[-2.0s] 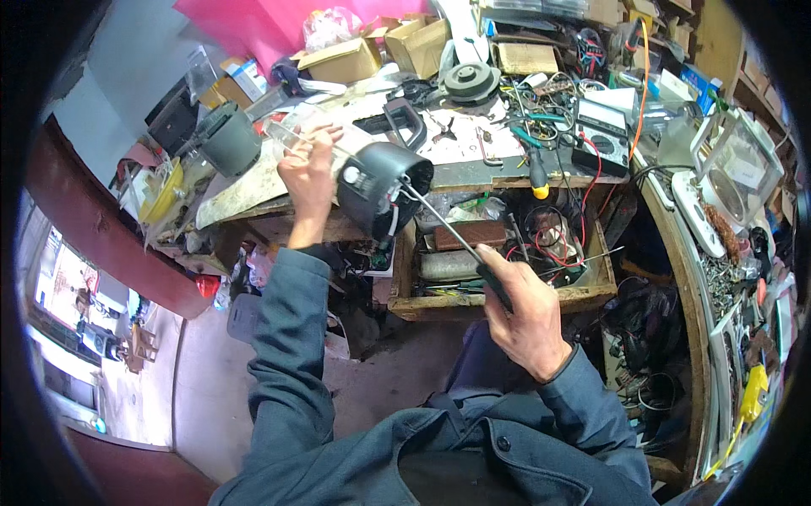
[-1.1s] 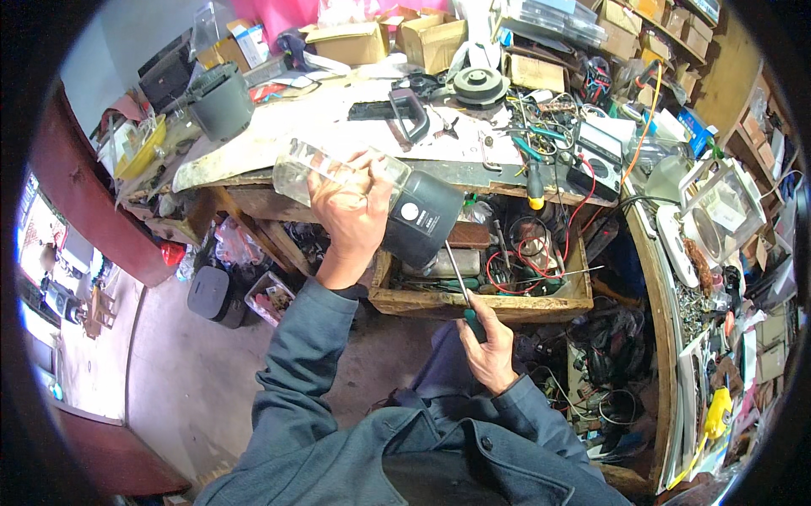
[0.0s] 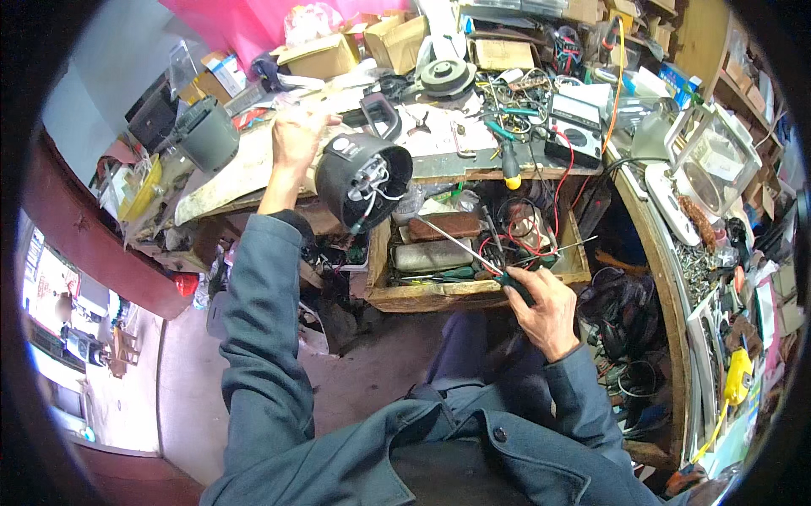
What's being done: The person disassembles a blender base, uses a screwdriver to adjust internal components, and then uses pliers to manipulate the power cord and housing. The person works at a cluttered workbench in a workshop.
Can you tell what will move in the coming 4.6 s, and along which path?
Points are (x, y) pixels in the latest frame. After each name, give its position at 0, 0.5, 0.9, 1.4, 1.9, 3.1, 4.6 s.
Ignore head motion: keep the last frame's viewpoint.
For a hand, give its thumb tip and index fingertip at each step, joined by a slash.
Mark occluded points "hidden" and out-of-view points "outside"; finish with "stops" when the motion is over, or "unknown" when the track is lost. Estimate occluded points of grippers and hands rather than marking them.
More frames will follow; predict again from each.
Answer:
clear blender jar with black base: (351, 168) (320, 165) (314, 165) (314, 166) (315, 165) (312, 133) hidden
long green-handled screwdriver: (476, 257) (460, 245) (451, 251) stops
left hand: (326, 114)/(333, 118) (277, 116)/(286, 116) (268, 117)/(282, 115) (270, 117)/(284, 114) (272, 117)/(284, 114) (259, 100)/(276, 98) unknown
right hand: (512, 290)/(515, 270) (491, 263)/(494, 249) (493, 260)/(498, 258) (494, 261)/(500, 259) (493, 261)/(503, 262) stops

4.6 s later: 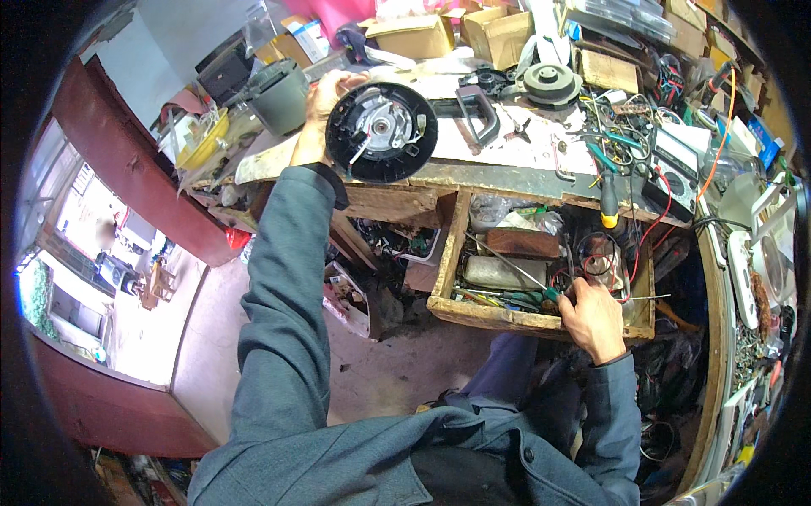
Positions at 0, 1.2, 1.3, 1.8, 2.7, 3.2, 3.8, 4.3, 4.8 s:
clear blender jar with black base: hidden hidden hidden (385, 132) (397, 134) (402, 135) (410, 138) stops

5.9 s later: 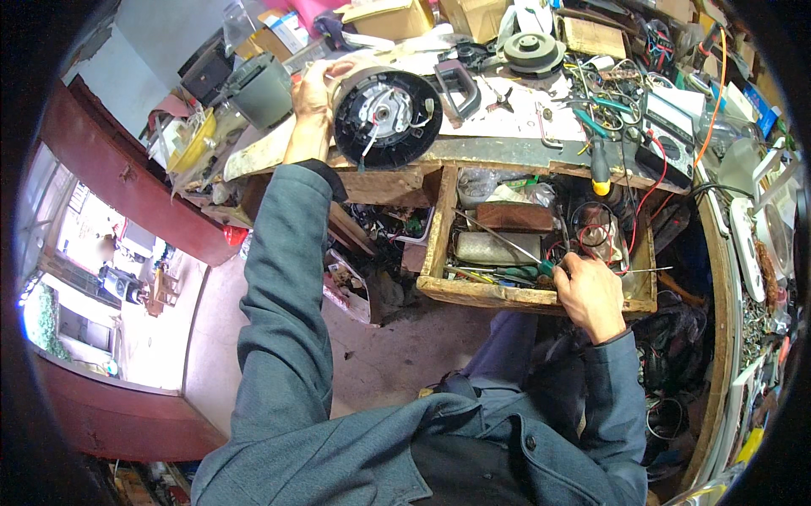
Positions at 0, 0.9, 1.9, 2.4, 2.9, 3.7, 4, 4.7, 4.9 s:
clear blender jar with black base: (380, 114) (382, 115) (386, 112) (383, 113) (381, 112) (393, 117) (394, 123) (394, 151) (411, 193)
long green-handled screwdriver: (520, 250) hidden hidden hidden (546, 282) stops
left hand: (324, 61)/(342, 59) (330, 66)/(345, 66) (338, 66)/(356, 65) (339, 70)/(358, 69) (334, 75)/(347, 71) (352, 93)/(358, 79) (338, 150)/(329, 117) (379, 195)/(349, 186) (374, 250)/(347, 262)
right hand: (558, 270)/(571, 271) (505, 232)/(499, 190) (424, 122)/(408, 98) (426, 129)/(406, 97) (422, 158)/(409, 119) (391, 149)/(422, 137) (393, 151)/(422, 137) (437, 220)/(456, 185) (494, 295)/(564, 222)

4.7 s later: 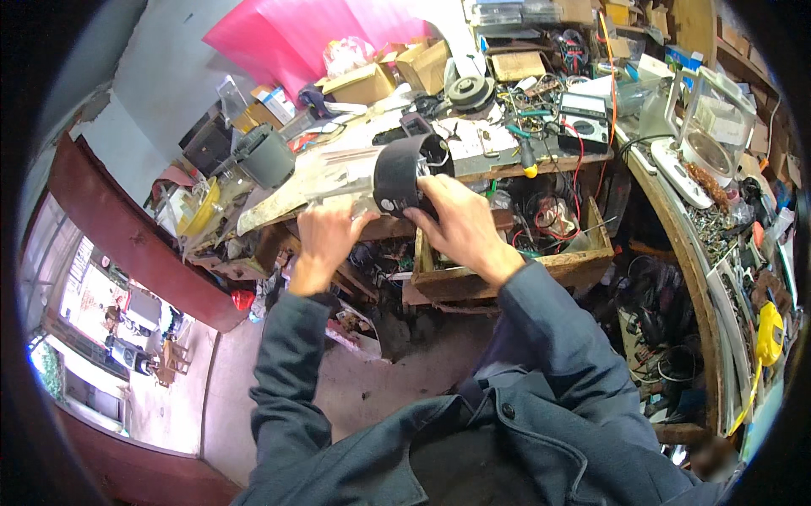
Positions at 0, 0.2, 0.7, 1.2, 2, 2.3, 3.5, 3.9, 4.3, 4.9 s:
clear blender jar with black base: (380, 177) (396, 205) (385, 265) (405, 271) (422, 269) (422, 268) (415, 250) (409, 247) (408, 252) (414, 259)
left hand: (374, 214)/(351, 211) (375, 251)/(356, 262) (378, 305)/(362, 293) (393, 315)/(381, 300) (412, 302)/(354, 263) (413, 303)/(359, 263) (407, 293)/(381, 269) (396, 288)/(389, 280) (406, 299)/(395, 281) (412, 307)/(377, 270)
right hand: (415, 214)/(423, 188) (455, 240)/(486, 183) (407, 319)/(411, 280) (416, 323)/(401, 297) (429, 318)/(435, 296) (428, 319)/(436, 298) (420, 297)/(423, 281) (415, 293)/(419, 272) (415, 298)/(422, 273) (420, 307)/(417, 292)

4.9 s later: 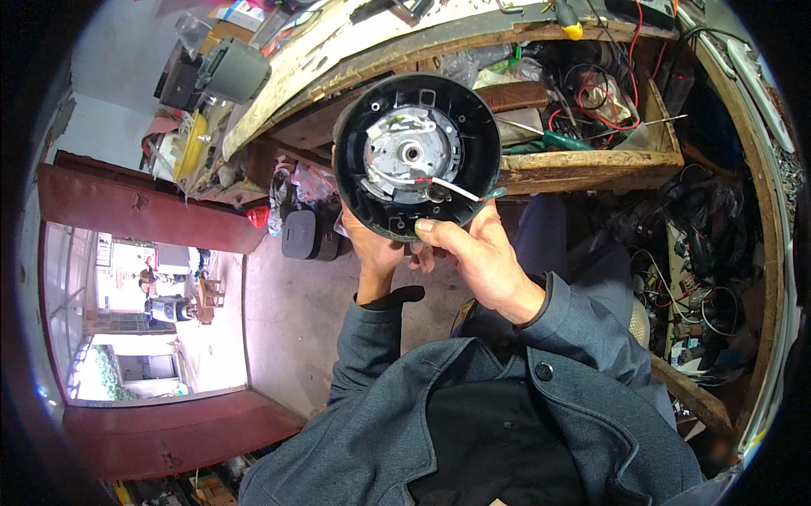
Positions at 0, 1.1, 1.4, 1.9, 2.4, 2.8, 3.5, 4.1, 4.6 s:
clear blender jar with black base: (413, 154) (423, 144) (419, 145) (415, 136) (416, 137) (419, 149) (419, 155) (420, 150) (419, 145)
left hand: (419, 216)/(370, 173) (408, 187)/(346, 141) (405, 187)/(348, 142) (402, 182)/(340, 136) (403, 181)/(340, 135) (397, 183)/(344, 139) (389, 184)/(347, 141) (397, 184)/(341, 137) (393, 178)/(339, 125)
right hand: (423, 227)/(418, 204) (424, 214)/(419, 215) (420, 216)/(414, 213) (414, 205)/(410, 222) (418, 209)/(409, 212) (422, 219)/(414, 218) (420, 227)/(415, 232) (419, 222)/(411, 227) (422, 212)/(418, 212)

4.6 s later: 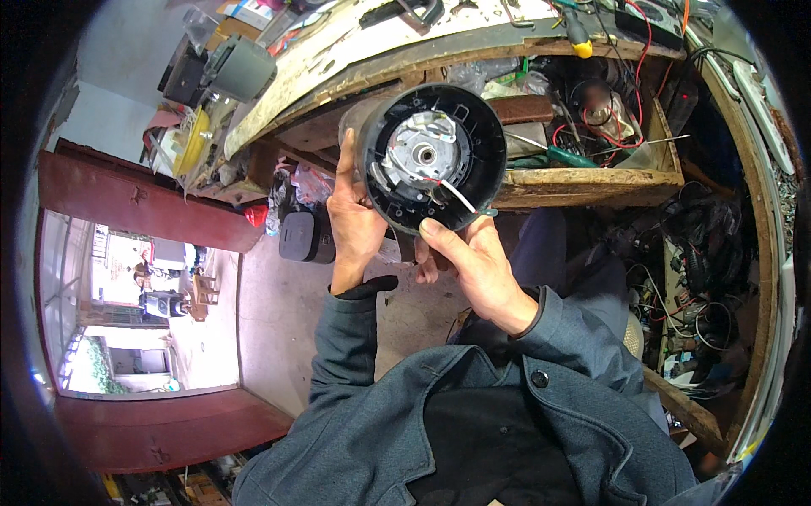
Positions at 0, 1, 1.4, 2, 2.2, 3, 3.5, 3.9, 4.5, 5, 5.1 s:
clear blender jar with black base: (426, 156) (414, 123) (415, 133) (406, 137) (410, 136) (428, 129) (427, 130) (416, 126) (411, 132) (417, 138) (415, 140)
long green-handled screwdriver: (540, 147) (540, 147) (540, 147) (540, 147) (540, 147) (540, 147) (545, 149) (541, 124) (597, 172) (528, 107) (520, 102)
left hand: (397, 186)/(346, 131) (381, 162)/(358, 100) (380, 170)/(359, 98) (376, 170)/(355, 104) (377, 169)/(358, 102) (387, 165)/(388, 95) (370, 165)/(377, 95) (376, 157)/(359, 96) (375, 161)/(359, 99) (373, 160)/(361, 98) (368, 163)/(358, 101)
right hand: (427, 224)/(422, 223) (428, 222)/(433, 174) (448, 216)/(455, 160) (434, 235)/(442, 173) (436, 234)/(444, 172) (513, 200)/(530, 140) (565, 158)/(571, 147) (568, 141)/(584, 131) (686, 244)/(691, 187) (623, 155)/(584, 95) (601, 138)/(559, 84)

